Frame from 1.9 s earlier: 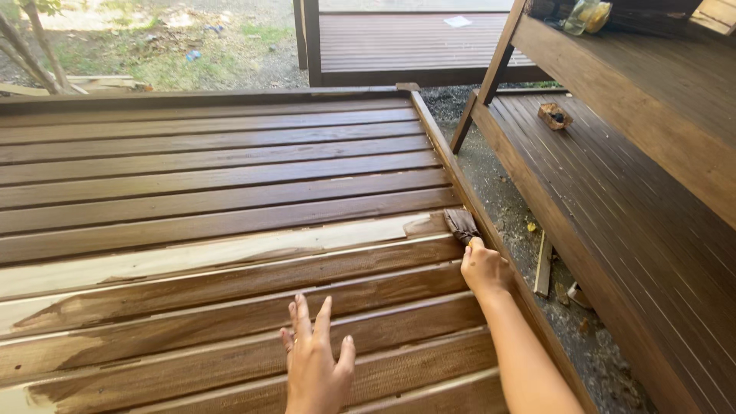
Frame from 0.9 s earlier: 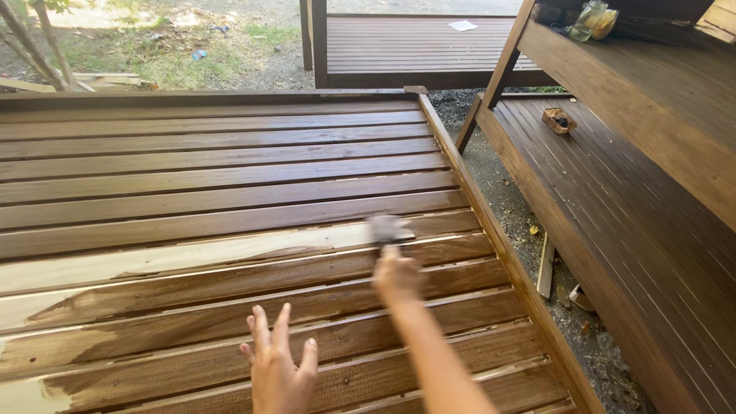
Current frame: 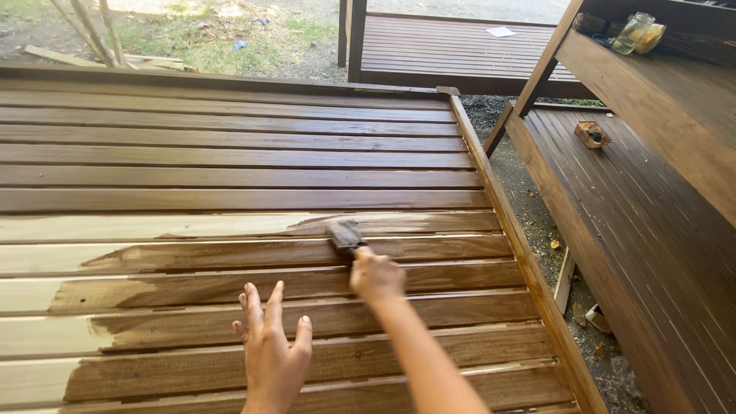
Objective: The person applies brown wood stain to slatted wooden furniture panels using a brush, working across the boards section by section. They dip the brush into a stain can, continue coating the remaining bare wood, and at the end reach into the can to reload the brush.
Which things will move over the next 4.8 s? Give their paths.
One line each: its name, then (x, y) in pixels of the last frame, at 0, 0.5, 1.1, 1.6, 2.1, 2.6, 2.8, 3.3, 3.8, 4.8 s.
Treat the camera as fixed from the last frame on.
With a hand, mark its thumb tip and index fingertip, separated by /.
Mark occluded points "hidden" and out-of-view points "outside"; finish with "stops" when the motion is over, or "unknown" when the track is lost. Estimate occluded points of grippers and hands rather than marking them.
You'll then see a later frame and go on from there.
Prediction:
paintbrush with yellow handle: (348, 241) (433, 229) (142, 239) (204, 215) outside outside outside outside (24, 210) (237, 249)
left hand: (304, 320)/(277, 285) (269, 341)/(240, 305) (92, 340)/(57, 302) outside outside outside outside outside outside (103, 329)/(73, 287)
right hand: (365, 265)/(364, 264) (428, 247)/(432, 243) (155, 262)/(162, 257) (208, 228)/(226, 218) outside outside outside outside (52, 213)/(68, 202) (244, 270)/(253, 267)

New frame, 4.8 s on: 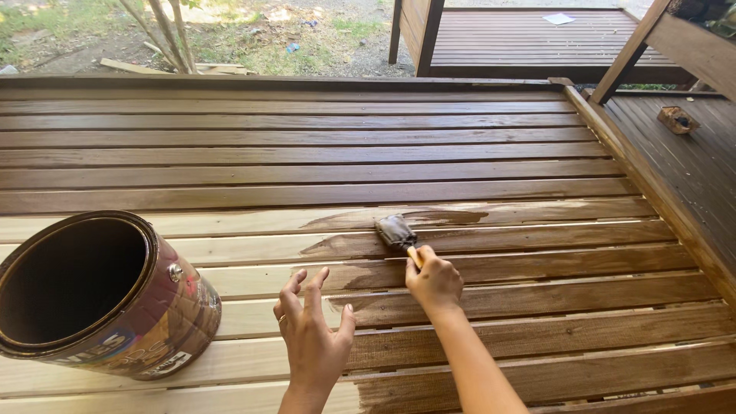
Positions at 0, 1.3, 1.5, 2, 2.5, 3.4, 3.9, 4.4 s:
paintbrush with yellow handle: (403, 239) (327, 242) (401, 222) (375, 226) (580, 223) (623, 237) (546, 217) (505, 223)
left hand: (347, 309)/(323, 271) (342, 309)/(321, 274) (333, 314)/(311, 281) (355, 311)/(335, 276) (414, 321)/(393, 283) (482, 315)/(461, 277) (507, 294)/(489, 257) (531, 296)/(514, 259)
right hand: (413, 259)/(418, 256) (340, 264)/(345, 264) (409, 236)/(408, 242) (376, 244)/(385, 249) (587, 238)/(589, 245) (629, 246)/(629, 255) (559, 230)/(558, 241) (520, 242)/(522, 244)

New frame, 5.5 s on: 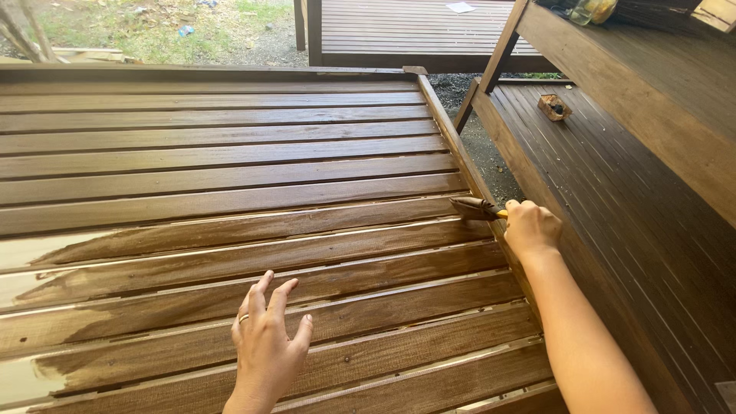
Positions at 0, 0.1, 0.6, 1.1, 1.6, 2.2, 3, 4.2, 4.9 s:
paintbrush with yellow handle: (485, 210) (487, 213) (402, 216) (471, 183) (412, 199) (373, 201) (321, 203) (152, 240) (387, 212)
left hand: (307, 320)/(292, 280) (307, 319)/(291, 280) (310, 314)/(292, 273) (307, 302)/(291, 262) (265, 299)/(244, 263) (116, 336)/(66, 309) (157, 329)/(126, 296) (124, 333)/(91, 298) (173, 319)/(145, 285)
right hand: (512, 215)/(512, 216) (514, 208)/(513, 209) (440, 210)/(428, 204) (498, 177)/(496, 178) (423, 182)/(425, 186) (172, 197)/(176, 202) (340, 202)/(342, 199) (176, 230)/(182, 232) (403, 203)/(400, 198)

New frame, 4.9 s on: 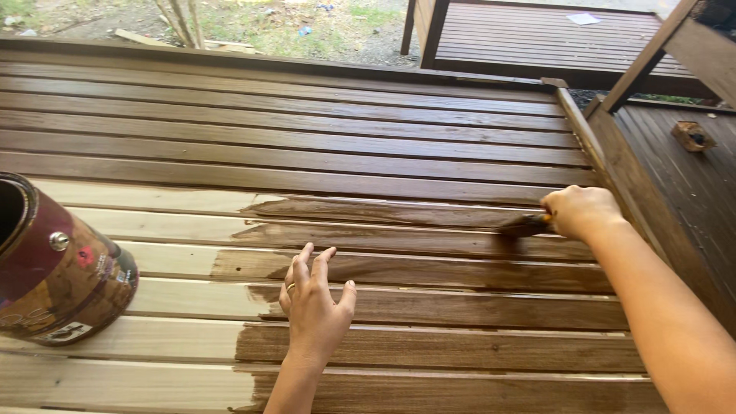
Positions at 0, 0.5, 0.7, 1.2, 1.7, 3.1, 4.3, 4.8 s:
paintbrush with yellow handle: (532, 224) (410, 224) (358, 223) (554, 231) (594, 226) (336, 210) (478, 235) (608, 228)
left hand: (351, 285)/(330, 252) (351, 288)/(329, 254) (339, 288)/(318, 255) (387, 288)/(369, 252) (383, 288)/(365, 254) (286, 293)/(261, 266) (434, 302)/(418, 265) (491, 306)/(476, 265)
right hand: (554, 218)/(549, 213) (446, 220)/(453, 224) (373, 206)/(383, 215) (581, 233)/(579, 228) (600, 242)/(608, 241) (336, 229)/(343, 234) (480, 259)/(482, 253) (609, 249)/(610, 246)

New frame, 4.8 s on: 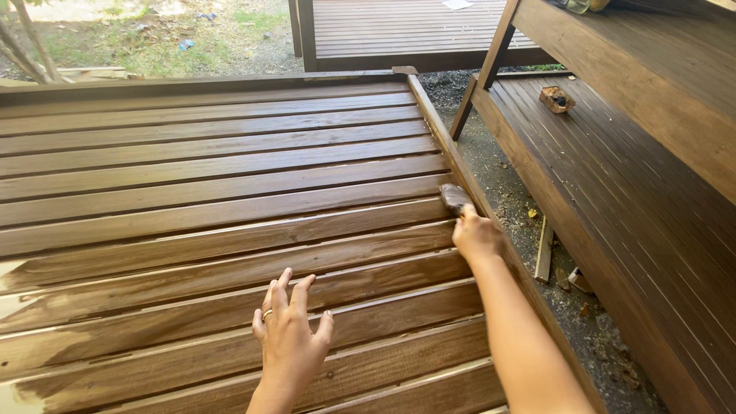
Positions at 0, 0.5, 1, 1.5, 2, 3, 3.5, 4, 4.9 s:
paintbrush with yellow handle: (459, 202) (490, 262) (484, 253) (517, 300) (435, 303) (338, 389) outside outside outside
left hand: (329, 316)/(310, 275) (350, 312)/(334, 271) (362, 334)/(346, 288) (375, 367)/(362, 316) (333, 368)/(316, 322) outside/(120, 391) outside outside outside
right hand: (463, 222)/(465, 218) (498, 284)/(499, 280) (490, 280)/(492, 271) (526, 330)/(526, 324) (450, 337)/(448, 331) outside outside outside outside

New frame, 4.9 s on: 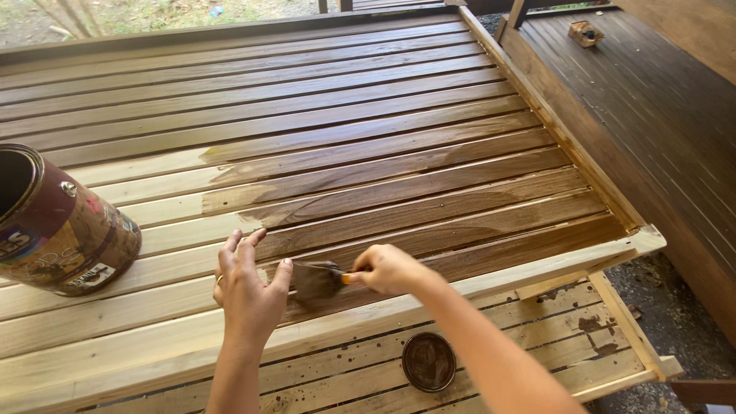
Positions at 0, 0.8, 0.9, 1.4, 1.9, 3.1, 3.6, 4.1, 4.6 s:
paintbrush with yellow handle: (328, 278) (634, 210) (633, 209) (563, 246) (568, 253) (496, 254) (446, 260) (448, 236) (475, 208)
left hand: (287, 263)/(261, 231) (408, 276)/(390, 242) (418, 276)/(401, 242) (421, 272)/(407, 238) (434, 265)/(421, 235) (448, 259)/(434, 229) (442, 250)/(428, 219) (452, 242)/(438, 211) (447, 247)/(433, 214)
right hand: (347, 280)/(353, 282) (653, 209)/(661, 209) (666, 212)/(668, 226) (580, 269)/(582, 256) (593, 268)/(594, 260) (518, 281)/(515, 279) (477, 281)/(474, 275) (463, 262)/(461, 252) (486, 235)/(486, 233)

